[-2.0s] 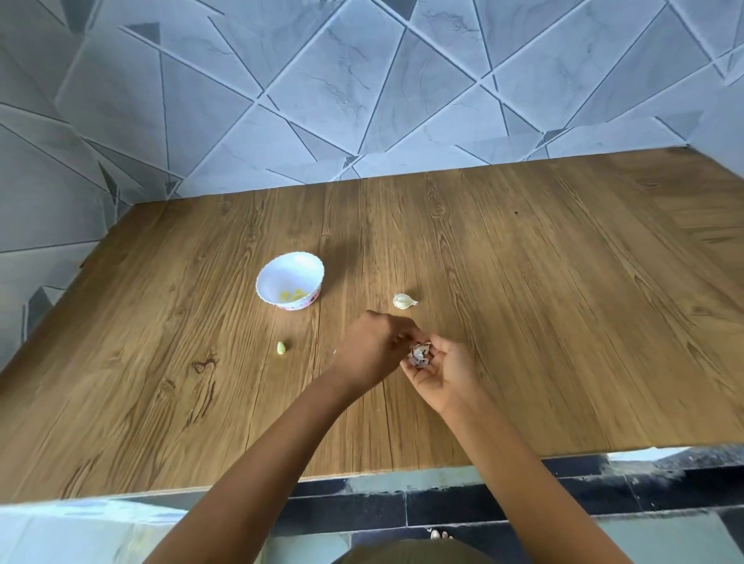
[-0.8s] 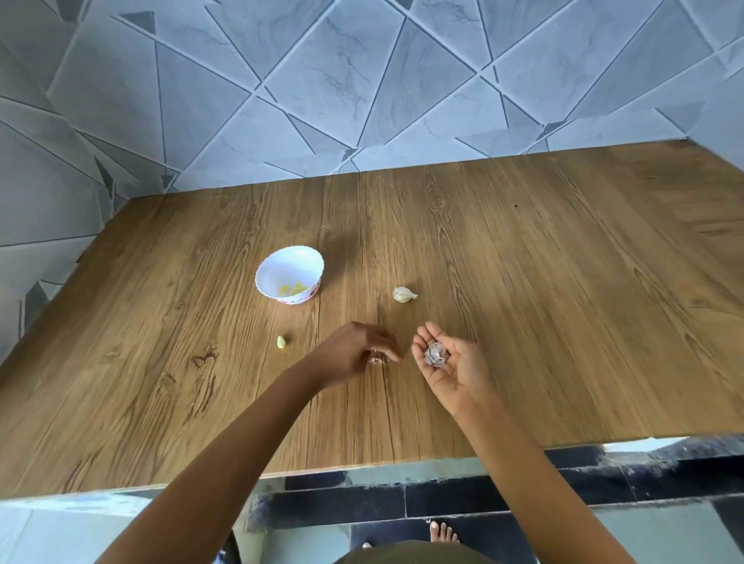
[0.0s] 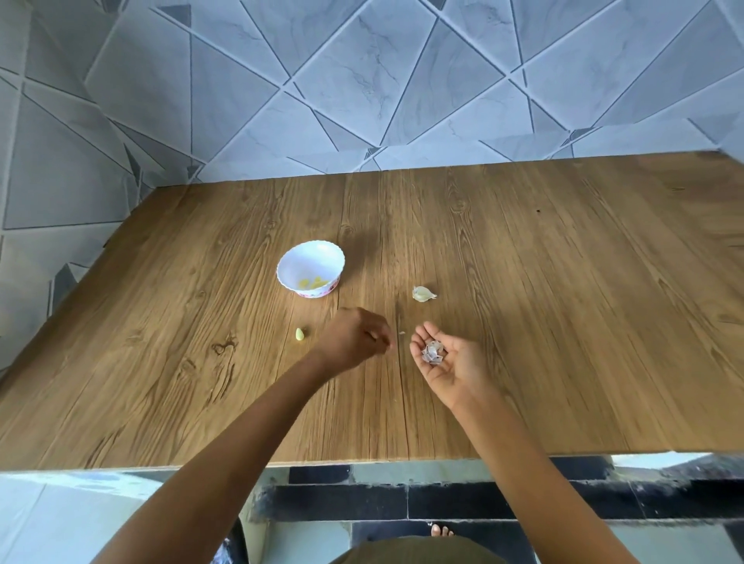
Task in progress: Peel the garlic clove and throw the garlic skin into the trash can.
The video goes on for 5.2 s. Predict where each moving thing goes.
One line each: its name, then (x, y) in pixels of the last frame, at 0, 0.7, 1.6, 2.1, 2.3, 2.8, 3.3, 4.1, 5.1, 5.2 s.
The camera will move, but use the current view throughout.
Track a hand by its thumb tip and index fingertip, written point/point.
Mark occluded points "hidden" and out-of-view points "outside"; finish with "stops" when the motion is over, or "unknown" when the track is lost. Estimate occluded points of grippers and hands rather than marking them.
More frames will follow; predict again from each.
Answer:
bunch of crumpled garlic skins: (432, 352) (449, 346) (434, 340) (436, 339) (446, 349) (349, 375) (177, 526) outside hidden hidden
left hand: (379, 342)/(390, 343) (395, 312)/(404, 310) (426, 324)/(438, 326) (408, 313)/(433, 313) (382, 315)/(392, 304) (287, 378)/(279, 349) outside/(92, 558) outside outside outside
right hand: (425, 332)/(416, 324) (444, 328)/(432, 317) (428, 323)/(421, 317) (434, 320)/(423, 313) (440, 328)/(428, 319) (343, 355)/(323, 351) (161, 510)/(131, 528) (157, 563)/outside outside outside

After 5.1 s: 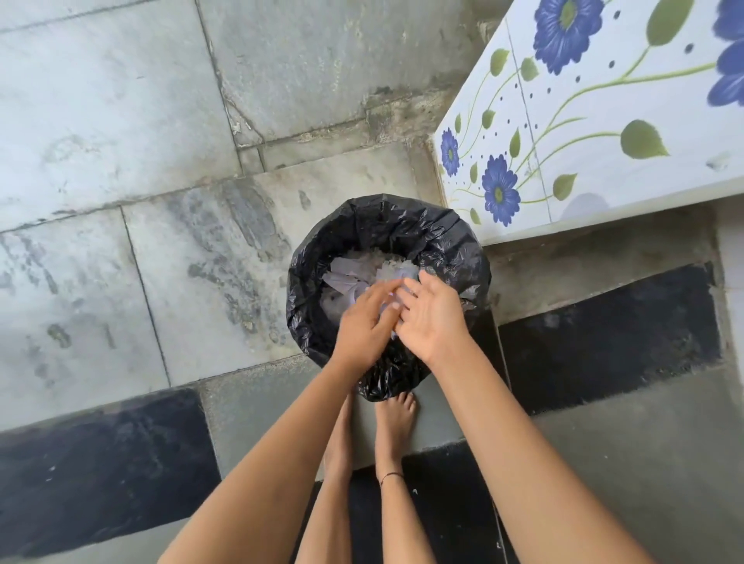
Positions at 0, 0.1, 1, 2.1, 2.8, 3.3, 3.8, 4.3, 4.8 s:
left hand: (396, 303)/(404, 284) (368, 308)/(374, 291) unknown
right hand: (414, 272)/(390, 272) (409, 290)/(396, 279) unknown

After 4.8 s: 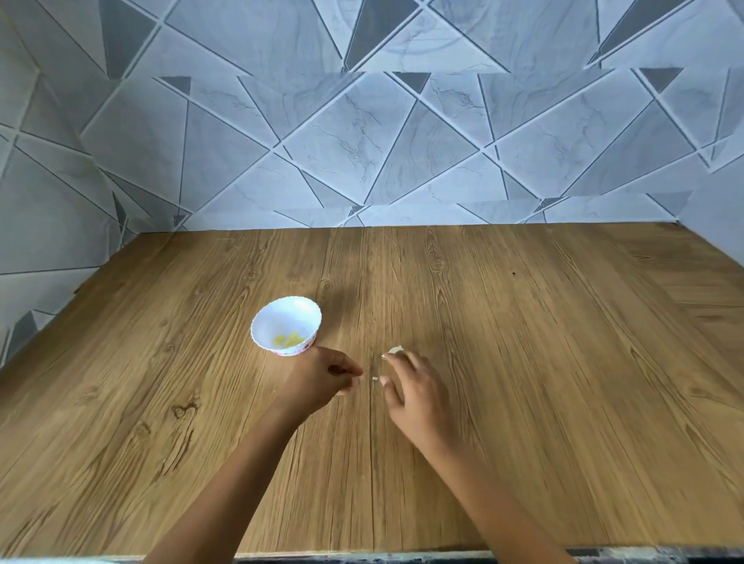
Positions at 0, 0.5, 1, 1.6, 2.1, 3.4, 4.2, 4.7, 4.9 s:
slender garlic clove: hidden (348, 410) (352, 414) (349, 402) (358, 407) (348, 407) (355, 401) stops
left hand: (353, 382)/(360, 377) (342, 410)/(345, 412) (345, 410)/(344, 413) (344, 402)/(346, 405) (347, 404)/(344, 410) (336, 402)/(334, 411) (337, 398)/(340, 408) (349, 391)/(350, 400) (349, 398)/(349, 401)
right hand: (385, 379)/(387, 357) (363, 408)/(373, 366) (364, 410)/(374, 371) (352, 403)/(349, 409) (361, 405)/(348, 416) (351, 408)/(347, 403) (365, 391)/(359, 397) (367, 389)/(362, 394) (361, 389)/(360, 393)

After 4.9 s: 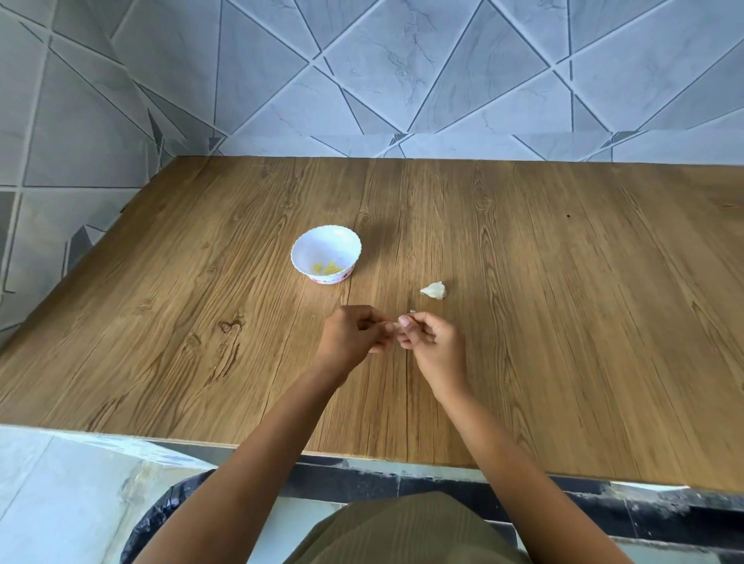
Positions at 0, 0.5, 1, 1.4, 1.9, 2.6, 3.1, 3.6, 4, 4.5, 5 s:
left hand: (390, 325)/(389, 328) (387, 327)/(387, 326) (384, 330)/(385, 333) (382, 332)/(385, 334) (383, 326)/(381, 329) (373, 321)/(373, 322) (377, 323)/(380, 328) (375, 322)/(380, 327) (373, 324)/(378, 322) (363, 317)/(369, 320) (387, 331)/(387, 323)
right hand: (402, 318)/(400, 323) (397, 329)/(393, 331) (387, 338)/(387, 333) (394, 337)/(386, 337) (389, 338)/(386, 338) (387, 341)/(397, 345) (390, 334)/(383, 332) (397, 332)/(390, 336) (398, 334)/(406, 341) (390, 336)/(392, 327) (394, 341)/(395, 322)

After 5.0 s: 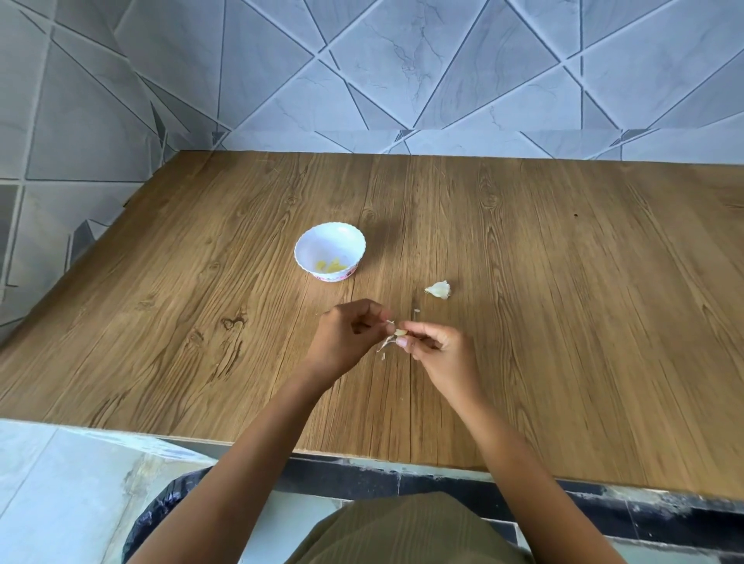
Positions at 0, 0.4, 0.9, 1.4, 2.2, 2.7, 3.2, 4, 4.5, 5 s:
slender garlic clove: (399, 331) (372, 325) (340, 318) (309, 311) stops
thin strips of garlic skin: (385, 344) (385, 344) (385, 344) (385, 344) (382, 354) (405, 354) (431, 353) (427, 345) (446, 357) (423, 358)
left hand: (390, 331)/(390, 323) (328, 306)/(328, 302) (309, 306)/(317, 301) (361, 333)/(384, 325) (379, 353)/(398, 353) (397, 327)/(407, 324) (420, 333)/(426, 332) (335, 348)/(365, 327) (384, 355)/(394, 356) (402, 336)/(424, 337)
right hand: (397, 341)/(398, 321) (403, 349)/(410, 324) (406, 354)/(416, 328) (420, 350)/(431, 321) (443, 317)/(436, 301) (431, 319)/(405, 315) (420, 324)/(414, 319) (425, 317)/(402, 312) (445, 329)/(421, 321) (420, 329)/(403, 324)

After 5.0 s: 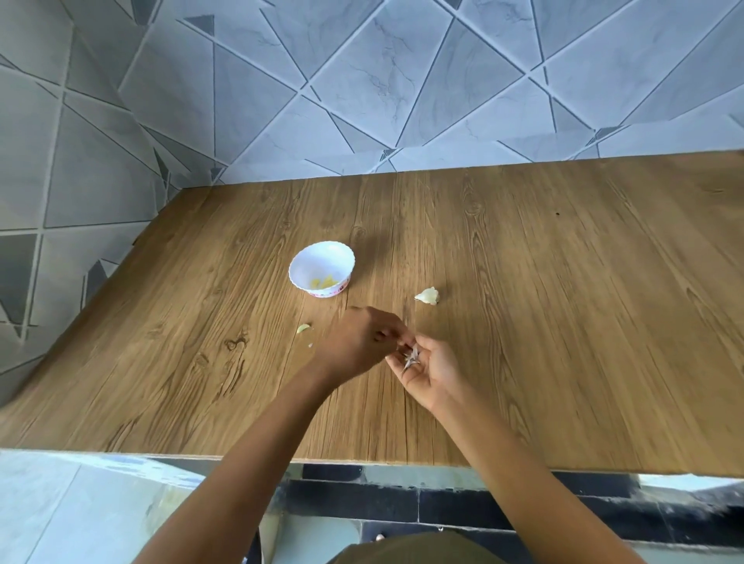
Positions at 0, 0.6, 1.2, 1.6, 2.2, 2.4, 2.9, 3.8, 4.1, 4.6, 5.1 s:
thin strips of garlic skin: (412, 359) (387, 349) (371, 346) (363, 339) (378, 342) (363, 351) (213, 440) (174, 559) hidden hidden hidden
left hand: (390, 340)/(411, 339) (295, 330)/(313, 325) (313, 330)/(309, 331) (351, 329)/(356, 325) (315, 319)/(329, 306) (287, 345)/(294, 325) (142, 499)/(130, 475) outside outside outside/(182, 556) outside
right hand: (409, 333)/(392, 329) (383, 324)/(361, 322) (368, 323)/(345, 323) (364, 321)/(344, 317) (376, 318)/(353, 315) (360, 327)/(336, 328) (194, 421)/(164, 441) (163, 549)/outside (193, 536)/(195, 559) (201, 530)/(199, 547) (181, 543)/(182, 554)

